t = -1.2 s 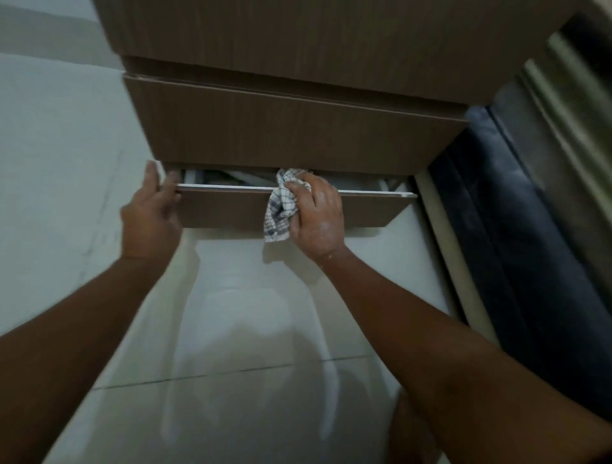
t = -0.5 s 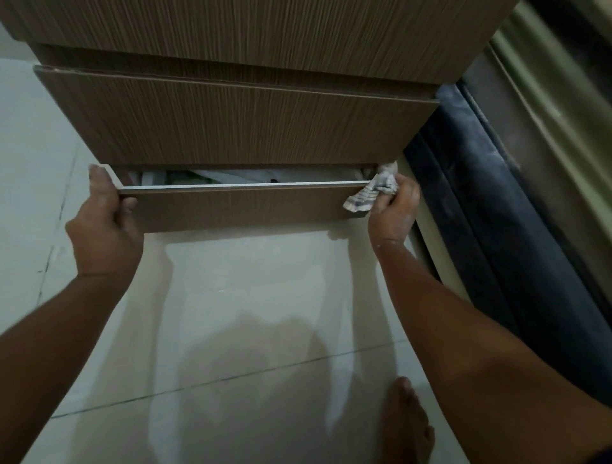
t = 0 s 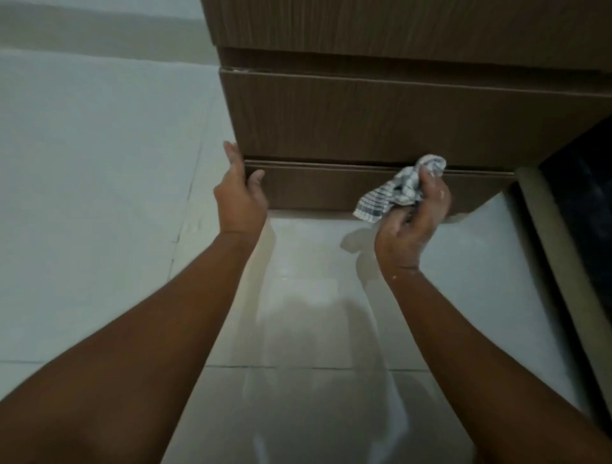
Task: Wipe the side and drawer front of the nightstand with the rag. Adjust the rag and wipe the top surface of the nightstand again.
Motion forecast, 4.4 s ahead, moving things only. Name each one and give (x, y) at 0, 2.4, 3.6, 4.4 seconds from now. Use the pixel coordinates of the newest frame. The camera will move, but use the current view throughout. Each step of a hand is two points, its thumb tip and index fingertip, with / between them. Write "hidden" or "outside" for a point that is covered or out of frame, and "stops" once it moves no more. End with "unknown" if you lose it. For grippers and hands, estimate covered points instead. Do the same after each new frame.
white checkered rag: (400, 190) (515, 211) (251, 106) (434, 55)
brown wooden nightstand drawer: (359, 189) (379, 181) stops
left hand: (254, 172)/(225, 146) (257, 186)/(229, 147) (210, 103)/(188, 91) (248, 164)/(227, 188)
right hand: (408, 203)/(422, 170) (507, 210)/(519, 202) (290, 125)/(284, 88) outside

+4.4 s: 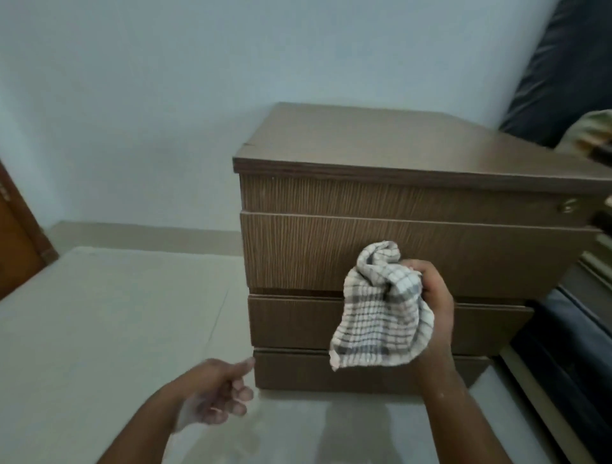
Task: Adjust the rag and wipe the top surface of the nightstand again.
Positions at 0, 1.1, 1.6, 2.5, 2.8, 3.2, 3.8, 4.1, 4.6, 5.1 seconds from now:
white checkered rag: (382, 311) (384, 275) (352, 300) (356, 290) (362, 269) (366, 299) (389, 267) (402, 279) (557, 111) (553, 148)
left hand: (260, 360)/(241, 383) (315, 211)/(347, 237) (343, 280)/(351, 232) (349, 268)/(355, 275) (336, 242)/(369, 241) (372, 250)/(368, 261) (396, 269)/(404, 236) (412, 270)/(405, 246) (552, 120)/(565, 70) (532, 153)/(521, 119)
right hand: (381, 274)/(383, 276) (409, 253)/(393, 285) (384, 283)/(367, 268) (379, 282)/(384, 257) (371, 286)/(355, 271) (389, 272)/(412, 260) (424, 262)/(409, 235) (425, 267)/(415, 252) (569, 101)/(590, 107) (584, 140)/(562, 128)

